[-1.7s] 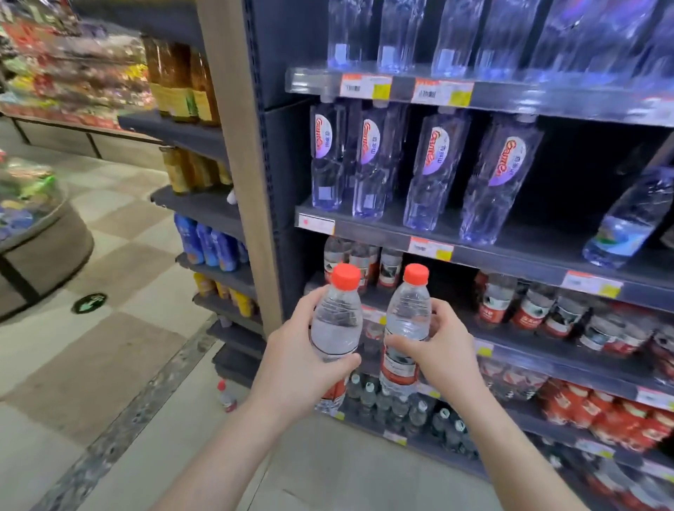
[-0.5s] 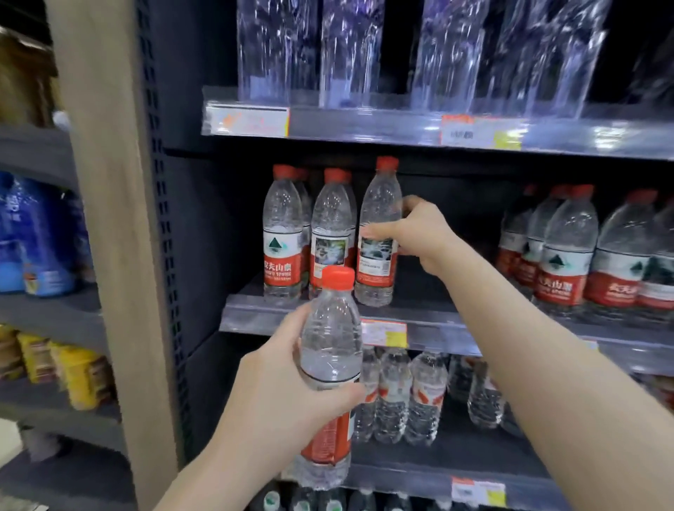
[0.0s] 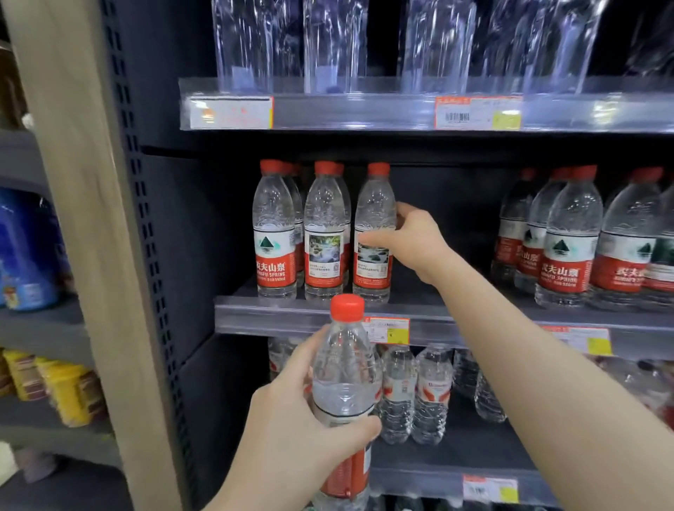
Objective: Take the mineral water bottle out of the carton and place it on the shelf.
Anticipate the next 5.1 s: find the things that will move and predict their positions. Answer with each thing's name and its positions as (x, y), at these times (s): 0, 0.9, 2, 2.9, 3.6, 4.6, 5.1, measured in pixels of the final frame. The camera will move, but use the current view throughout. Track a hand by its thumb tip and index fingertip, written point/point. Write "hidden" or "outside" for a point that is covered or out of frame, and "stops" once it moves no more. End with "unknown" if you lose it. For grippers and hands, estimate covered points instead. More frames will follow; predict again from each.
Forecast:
red-capped mineral water bottle: (344, 406) (420, 274) (426, 228) (419, 221) (417, 222) (428, 228) (428, 228)
left hand: (378, 437)/(348, 331) (451, 300)/(404, 252) (430, 236)/(406, 218) (420, 236)/(406, 230) (434, 250)/(426, 252) (467, 266)/(471, 235) outside
right hand: (358, 239)/(371, 217) (457, 254)/(429, 252) (426, 247)/(430, 219) (416, 243)/(426, 218) (424, 253)/(419, 247) (496, 266)/(482, 242) outside

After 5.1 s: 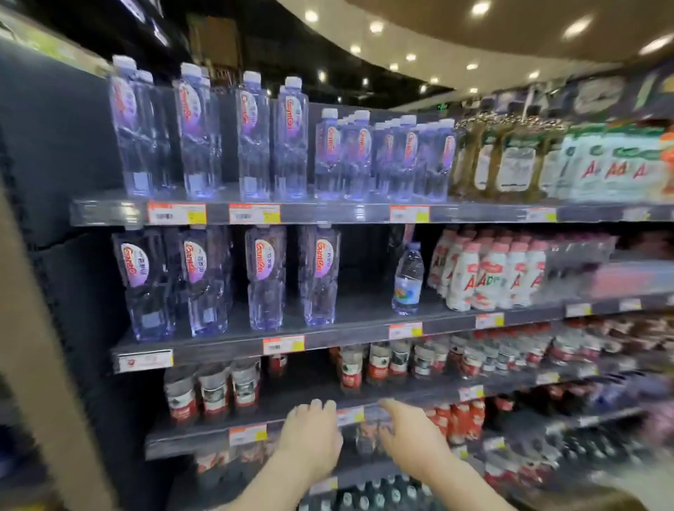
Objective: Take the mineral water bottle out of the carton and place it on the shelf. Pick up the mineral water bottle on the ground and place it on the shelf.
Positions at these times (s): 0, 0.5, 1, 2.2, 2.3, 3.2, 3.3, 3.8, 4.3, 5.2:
red-capped mineral water bottle: hidden hidden hidden outside outside outside outside outside outside (175, 479)
red-capped mineral water bottle: hidden hidden hidden outside outside outside outside outside outside (224, 436)
left hand: (336, 424)/(332, 407) (543, 450)/(501, 412) outside outside outside outside outside outside outside (185, 503)/(190, 441)
right hand: (379, 423)/(377, 400) outside/(640, 438) outside outside outside outside outside outside outside (215, 439)/(237, 397)

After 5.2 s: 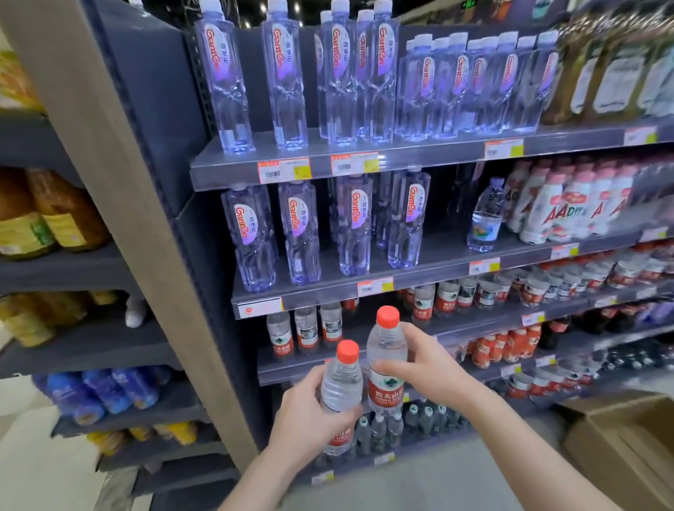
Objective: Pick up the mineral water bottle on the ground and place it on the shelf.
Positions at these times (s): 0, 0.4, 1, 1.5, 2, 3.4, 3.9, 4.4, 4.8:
red-capped mineral water bottle: (340, 396) (369, 374) (371, 379) (371, 386) (368, 385) (373, 363) (373, 329) (367, 318) (362, 316)
red-capped mineral water bottle: (386, 363) (400, 337) (390, 351) (378, 335) (364, 318) (356, 314) stops
left hand: (360, 412)/(346, 369) (387, 383)/(372, 353) (386, 380)/(371, 364) (385, 386)/(370, 368) (382, 388)/(369, 368) (388, 365)/(372, 348) (389, 330)/(374, 318) (362, 322)/(359, 319) (357, 324)/(352, 313)
right hand: (375, 366)/(378, 333) (392, 338)/(396, 316) (384, 337)/(382, 330) (369, 318)/(367, 313) (353, 306)/(357, 293) (369, 305)/(369, 294) (372, 341)/(369, 321) (366, 324)/(367, 310) (363, 319)/(360, 309)

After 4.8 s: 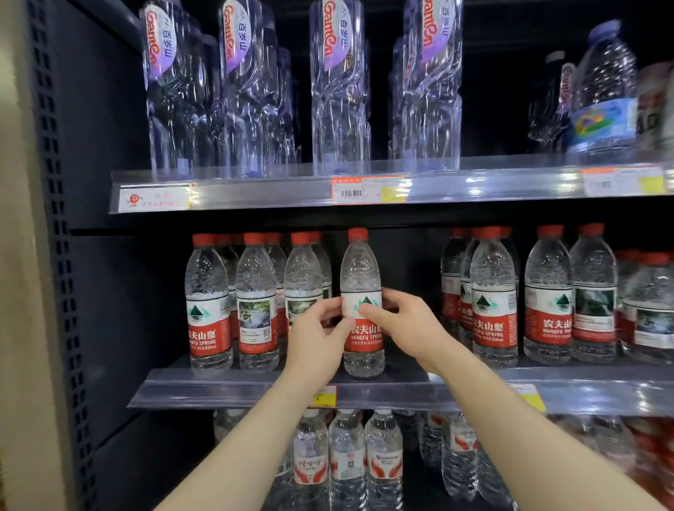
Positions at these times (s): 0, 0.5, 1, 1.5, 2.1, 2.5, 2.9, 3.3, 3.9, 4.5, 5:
left hand: (349, 316)/(344, 297) (348, 313)/(340, 295) (349, 317)/(340, 293) (304, 329)/(280, 312) (297, 328)/(294, 332) (299, 337)/(280, 311) (298, 345)/(291, 315) (306, 343)/(295, 318) (315, 333)/(293, 309) (360, 332)/(352, 323) (243, 326)/(236, 312)
right hand: (362, 305)/(359, 292) (361, 308)/(365, 287) (362, 306)/(367, 285) (359, 333)/(372, 307) (318, 336)/(323, 311) (314, 338)/(323, 312) (298, 338)/(310, 314) (309, 333)/(322, 319) (377, 313)/(371, 310) (368, 339)/(366, 327) (323, 319)/(327, 317)

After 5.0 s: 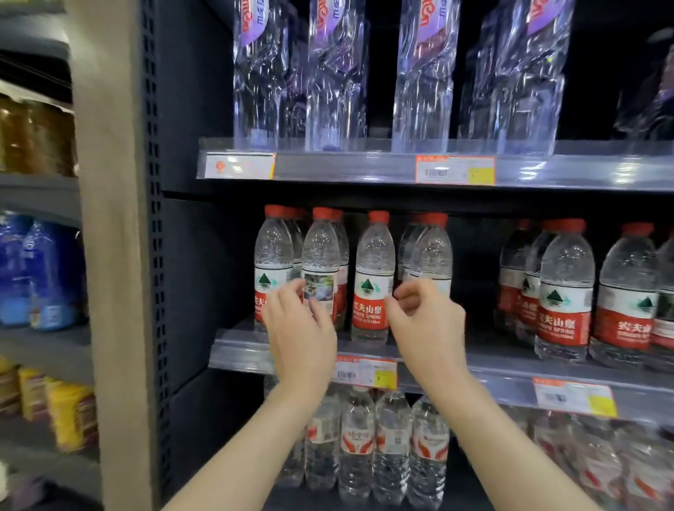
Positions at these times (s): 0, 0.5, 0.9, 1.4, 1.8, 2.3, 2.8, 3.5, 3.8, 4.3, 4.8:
left hand: (311, 297)/(304, 284) (314, 305)/(305, 291) (314, 307)/(313, 291) (304, 308)/(302, 286) (311, 310)/(307, 292) (318, 309)/(308, 295) (262, 296)/(241, 277) (272, 304)/(267, 286) (273, 301)/(267, 282) (283, 306)/(263, 280) (297, 293)/(282, 265)
right hand: (391, 298)/(395, 296) (325, 311)/(325, 294) (329, 322)/(328, 295) (313, 313)/(334, 295) (320, 311)/(334, 300) (334, 315)/(334, 303) (311, 306)/(318, 293) (283, 308)/(289, 305) (286, 309)/(290, 309) (292, 325)/(287, 313) (343, 306)/(337, 284)

